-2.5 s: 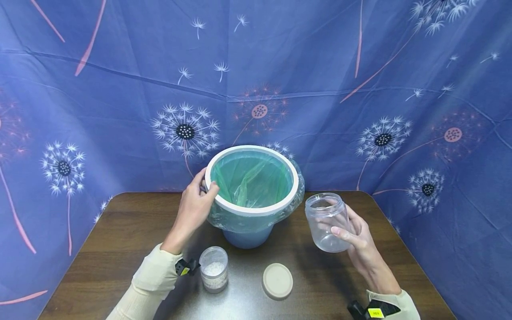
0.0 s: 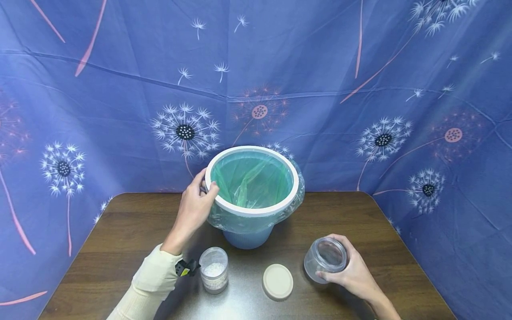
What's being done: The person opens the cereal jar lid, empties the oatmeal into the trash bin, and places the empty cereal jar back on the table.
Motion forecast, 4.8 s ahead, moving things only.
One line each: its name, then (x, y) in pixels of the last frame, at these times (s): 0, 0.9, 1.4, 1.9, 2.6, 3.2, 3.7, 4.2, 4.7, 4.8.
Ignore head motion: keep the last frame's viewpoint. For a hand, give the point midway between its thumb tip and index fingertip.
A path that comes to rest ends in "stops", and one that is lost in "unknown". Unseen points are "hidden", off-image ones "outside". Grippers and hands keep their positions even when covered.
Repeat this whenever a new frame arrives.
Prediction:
right hand: (328, 258) (329, 262) (330, 261) (336, 245) (286, 255) (256, 268) (240, 270) (230, 275) (223, 278) (222, 279)

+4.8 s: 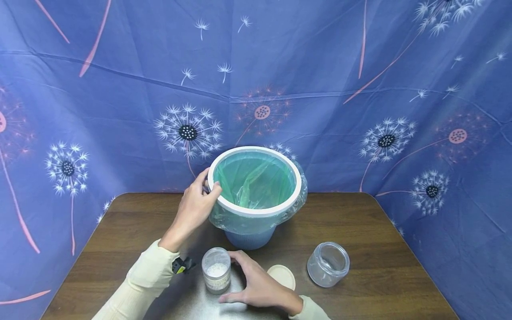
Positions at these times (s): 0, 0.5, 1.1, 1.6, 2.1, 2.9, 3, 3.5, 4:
small clear jar of oatmeal: (217, 274) (217, 274) (217, 274) (218, 275) (222, 278) (223, 277) (224, 276) (225, 278) (229, 277)

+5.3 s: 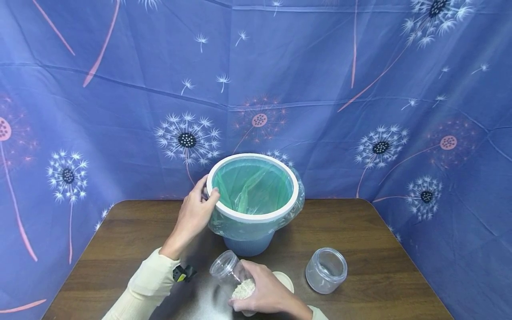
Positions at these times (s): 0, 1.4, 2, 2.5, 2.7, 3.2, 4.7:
small clear jar of oatmeal: (237, 281) (247, 274) (246, 279) (241, 286) (241, 288) (239, 287) (239, 284)
clear screw lid of the oatmeal jar: (223, 264) (233, 258) (228, 265) (221, 275) (220, 279) (221, 277) (222, 273)
left hand: (217, 181) (202, 240) (222, 261) (235, 275) (236, 281) (235, 277) (234, 271)
right hand: (237, 296) (247, 289) (245, 294) (240, 301) (240, 304) (235, 302) (236, 299)

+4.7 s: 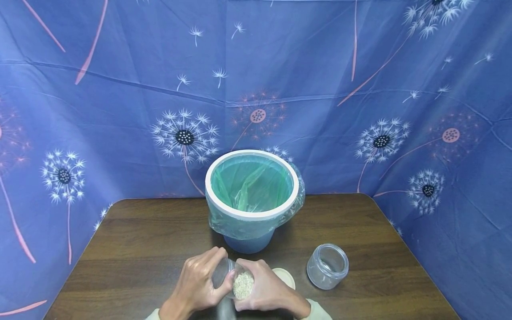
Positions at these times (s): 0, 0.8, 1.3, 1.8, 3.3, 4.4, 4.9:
small clear jar of oatmeal: (239, 282) (241, 282) (240, 276) (241, 278) (238, 292) stops
clear screw lid of the oatmeal jar: (222, 272) (224, 272) (222, 266) (223, 270) (219, 285) stops
left hand: (234, 270) (233, 269) (231, 266) (237, 267) (233, 285) stops
right hand: (237, 297) (237, 295) (239, 289) (241, 295) (232, 309) stops

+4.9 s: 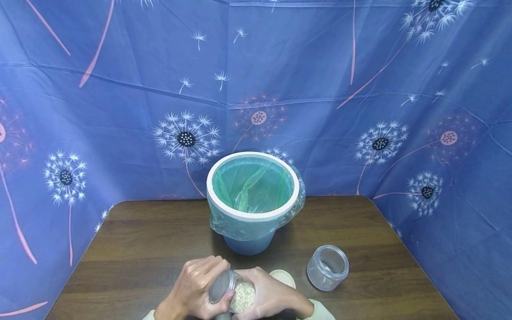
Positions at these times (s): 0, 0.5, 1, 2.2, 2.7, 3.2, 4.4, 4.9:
small clear jar of oatmeal: (239, 293) (238, 288) (238, 287) (238, 281) (238, 280) (237, 275) (240, 274) (241, 280)
clear screw lid of the oatmeal jar: (222, 286) (221, 279) (221, 278) (222, 270) (222, 269) (222, 262) (223, 263) (223, 271)
left hand: (235, 284) (232, 275) (232, 275) (230, 267) (229, 267) (225, 263) (232, 263) (234, 267)
right hand: (234, 310) (233, 302) (234, 303) (237, 293) (236, 292) (238, 284) (241, 286) (238, 296)

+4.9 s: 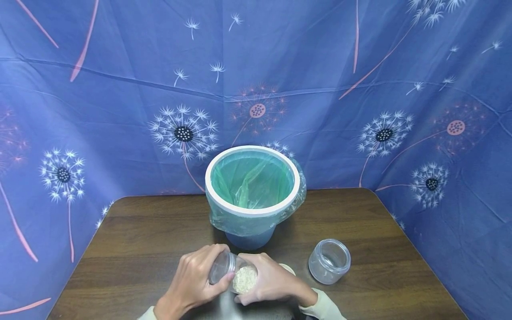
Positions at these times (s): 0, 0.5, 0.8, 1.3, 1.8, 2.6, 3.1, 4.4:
small clear jar of oatmeal: (241, 276) (243, 293) (242, 296) (240, 298) (239, 298) (241, 297) (240, 293) (237, 276)
clear screw lid of the oatmeal jar: (222, 268) (222, 288) (221, 291) (220, 291) (220, 291) (222, 291) (220, 286) (220, 266)
left hand: (234, 264) (235, 286) (234, 289) (233, 290) (233, 291) (233, 289) (231, 286) (229, 264)
right hand: (239, 292) (240, 309) (240, 315) (239, 315) (237, 314) (237, 313) (234, 309) (236, 288)

